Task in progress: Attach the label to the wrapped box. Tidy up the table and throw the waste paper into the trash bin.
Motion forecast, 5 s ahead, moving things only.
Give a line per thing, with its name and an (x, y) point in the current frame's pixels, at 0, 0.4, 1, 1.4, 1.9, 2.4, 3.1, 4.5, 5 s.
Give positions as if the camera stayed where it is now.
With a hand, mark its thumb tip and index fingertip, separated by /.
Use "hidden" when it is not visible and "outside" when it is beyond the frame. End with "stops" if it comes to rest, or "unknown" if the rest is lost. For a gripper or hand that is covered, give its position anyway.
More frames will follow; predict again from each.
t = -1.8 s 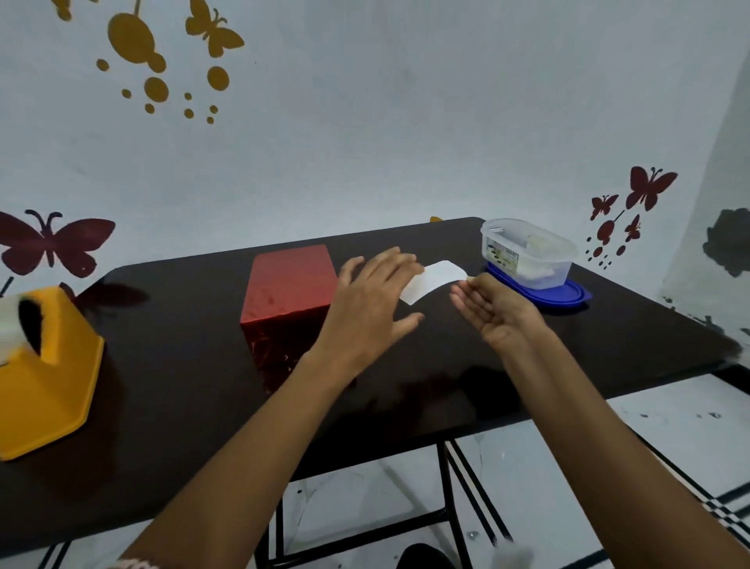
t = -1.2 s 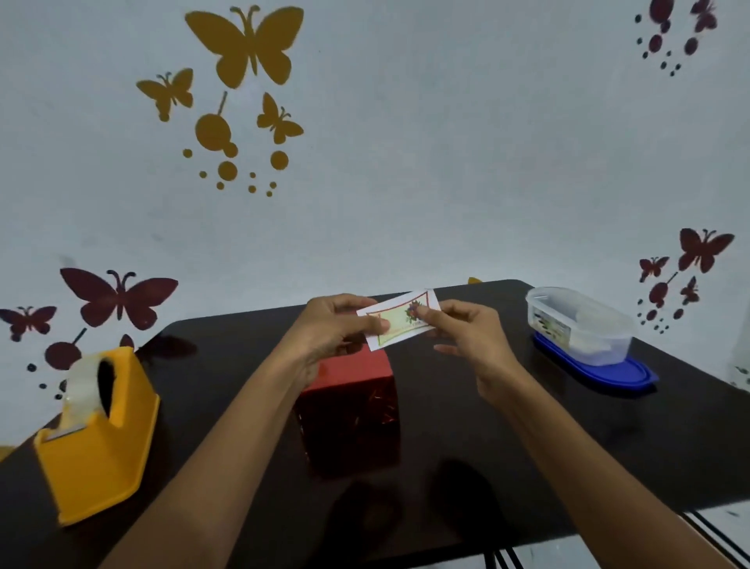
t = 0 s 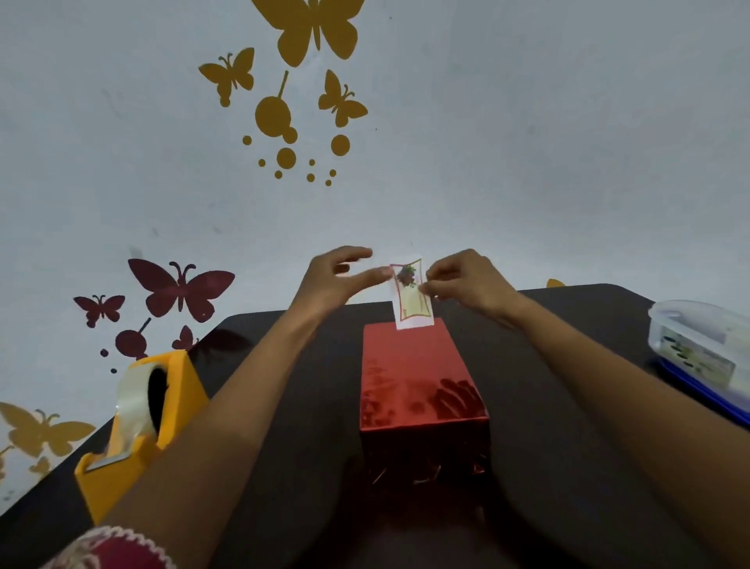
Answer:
printed gift label: (410, 293) (396, 285) (412, 326) (410, 335) (410, 337) (406, 342) (411, 341) (425, 337) (425, 337)
clear plastic container: (705, 347) (705, 347) (705, 347) (705, 347) (705, 347) (705, 347) (705, 347) (705, 347) outside
blue oval lid: (705, 392) (705, 392) (705, 392) (705, 392) (705, 392) (705, 392) (705, 392) (705, 392) (730, 396)
left hand: (389, 266)/(373, 249) (383, 274)/(374, 277) (398, 322)/(384, 320) (399, 326)/(375, 325) (404, 337)/(378, 336) (406, 327)/(368, 337) (397, 342)/(382, 340) (652, 328)/(619, 322) (706, 360)/(639, 349)
right hand: (421, 286)/(423, 293) (425, 252)/(434, 270) (425, 327)/(437, 323) (420, 330)/(436, 328) (420, 332)/(440, 322) (404, 325)/(443, 324) (419, 336)/(430, 347) (698, 371)/outside outside

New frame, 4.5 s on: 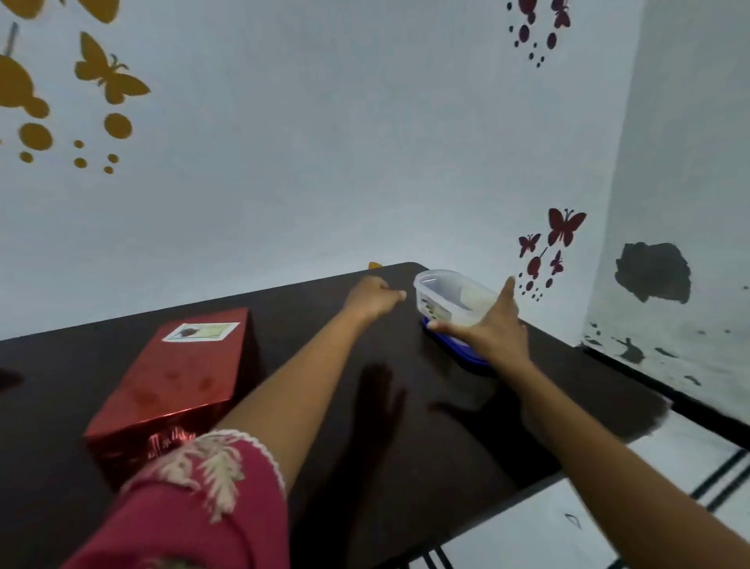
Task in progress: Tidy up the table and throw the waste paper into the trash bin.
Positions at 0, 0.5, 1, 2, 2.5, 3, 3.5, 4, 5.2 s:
clear plastic container: (455, 300) (505, 298) (468, 315) (455, 337) (450, 336) (456, 328) stops
blue oval lid: (458, 345) (478, 334) (401, 256) (455, 309) (445, 305) (453, 297) stops
red wrapped box: (178, 381) (178, 381) (178, 381) (178, 381) (178, 381) (178, 381) (178, 381) (231, 361) (237, 346)
left hand: (406, 293)/(391, 292) (453, 312)/(419, 312) (395, 238)/(385, 235) (444, 279)/(425, 299) (422, 301)/(419, 301) (409, 286)/(410, 306) (178, 393)/(168, 317) (228, 412)/(195, 349) outside
right hand: (425, 321)/(507, 278) (501, 301)/(538, 292) (466, 326)/(493, 306) (491, 281)/(469, 303) (463, 306)/(464, 311) (515, 278)/(493, 292) (239, 321)/(252, 322) (251, 356)/(249, 350) outside

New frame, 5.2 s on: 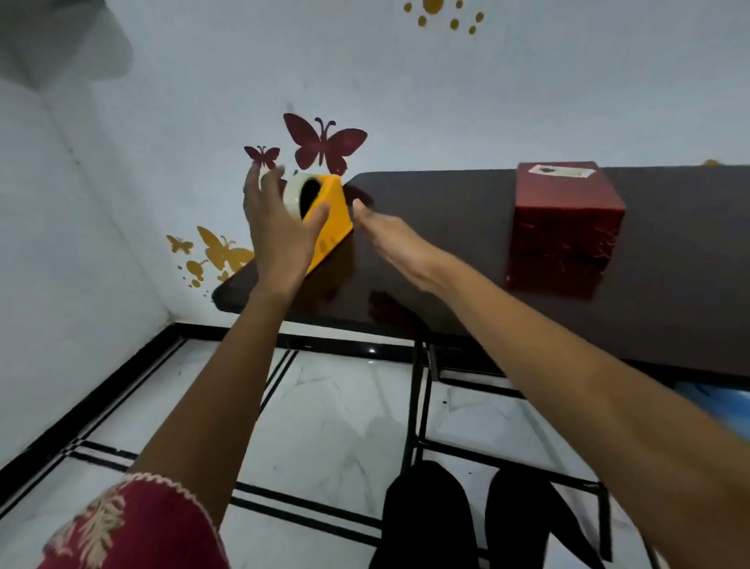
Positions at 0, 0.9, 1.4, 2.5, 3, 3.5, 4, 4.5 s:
white backing paper: hidden outside (710, 328) (664, 34) outside outside outside outside
left hand: (325, 203)/(284, 168) outside/(584, 553) (702, 328)/(707, 319) (657, 34)/(641, 38) outside outside outside outside
right hand: (348, 202)/(345, 216) (623, 545)/(618, 551) outside/(740, 286) (682, 31)/(684, 38) outside outside outside outside

